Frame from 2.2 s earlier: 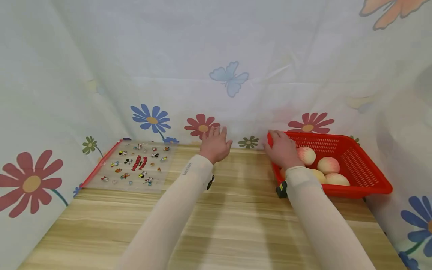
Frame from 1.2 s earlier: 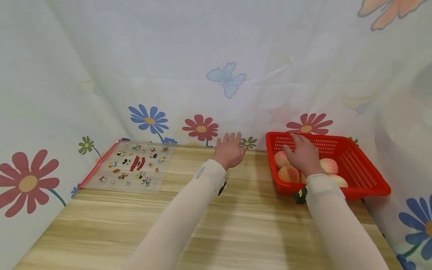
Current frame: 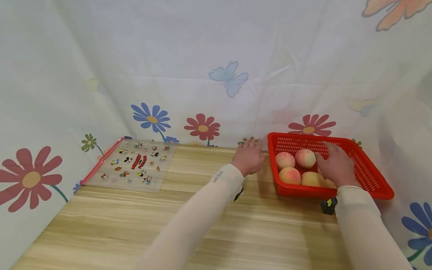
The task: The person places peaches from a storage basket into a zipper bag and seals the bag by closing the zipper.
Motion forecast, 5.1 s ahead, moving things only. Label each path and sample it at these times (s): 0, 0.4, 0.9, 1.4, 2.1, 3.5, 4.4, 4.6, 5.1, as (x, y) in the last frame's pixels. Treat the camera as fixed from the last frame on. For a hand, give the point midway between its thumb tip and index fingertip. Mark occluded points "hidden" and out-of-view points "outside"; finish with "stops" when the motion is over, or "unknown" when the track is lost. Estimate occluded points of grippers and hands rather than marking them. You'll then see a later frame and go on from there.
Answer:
red plastic basket of peaches: (328, 166) (328, 166) (328, 166) (328, 166) (324, 167) (308, 166) (296, 165) (293, 165) (287, 163)
left hand: (259, 146) (264, 151) (271, 154) (273, 156) (273, 159) (260, 159) (247, 159) (245, 159) (240, 158)
right hand: (313, 147) (325, 152) (338, 155) (348, 160) (354, 168) (346, 170) (333, 169) (329, 168) (324, 166)

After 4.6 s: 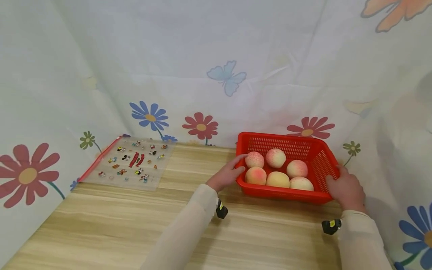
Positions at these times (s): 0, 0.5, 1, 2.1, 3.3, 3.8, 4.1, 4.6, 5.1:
red plastic basket of peaches: (290, 167) (284, 165) (277, 164) (265, 163) (248, 162) (242, 161) (238, 160) stops
left hand: (242, 160) (237, 159) (231, 159) (219, 158) (202, 157) (196, 157) (193, 157) stops
right hand: (327, 171) (321, 169) (314, 169) (301, 167) (284, 166) (278, 165) (278, 164) (278, 167) (277, 167)

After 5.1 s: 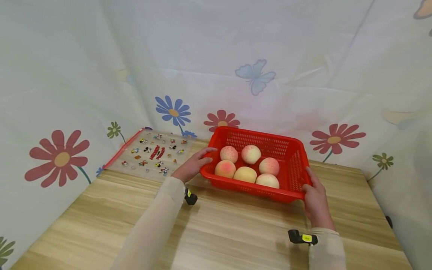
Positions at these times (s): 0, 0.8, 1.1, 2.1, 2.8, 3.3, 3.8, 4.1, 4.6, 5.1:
clear cartoon-print bag with red zipper: (152, 154) (152, 154) (152, 154) (152, 154) (152, 154) (151, 153) (151, 155) (152, 156) (155, 159) (156, 162)
left hand: (210, 154) (207, 149) (199, 144) (176, 145) (163, 152) (162, 160) (164, 161) (165, 162) (167, 163) (168, 166)

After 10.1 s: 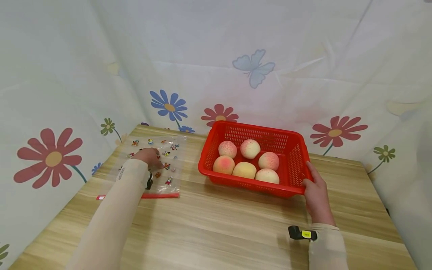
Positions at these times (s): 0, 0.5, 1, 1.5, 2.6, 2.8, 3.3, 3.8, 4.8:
left hand: (158, 159) (159, 158) (159, 165) (159, 164) (160, 160) (162, 161) (164, 166) (165, 164) (164, 159)

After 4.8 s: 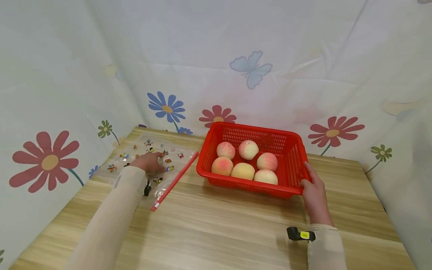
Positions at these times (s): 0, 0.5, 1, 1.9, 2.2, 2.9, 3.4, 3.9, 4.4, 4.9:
left hand: (162, 161) (164, 167) (165, 169) (163, 163) (163, 162) (175, 158) (177, 162) (177, 160) (175, 162) (172, 156)

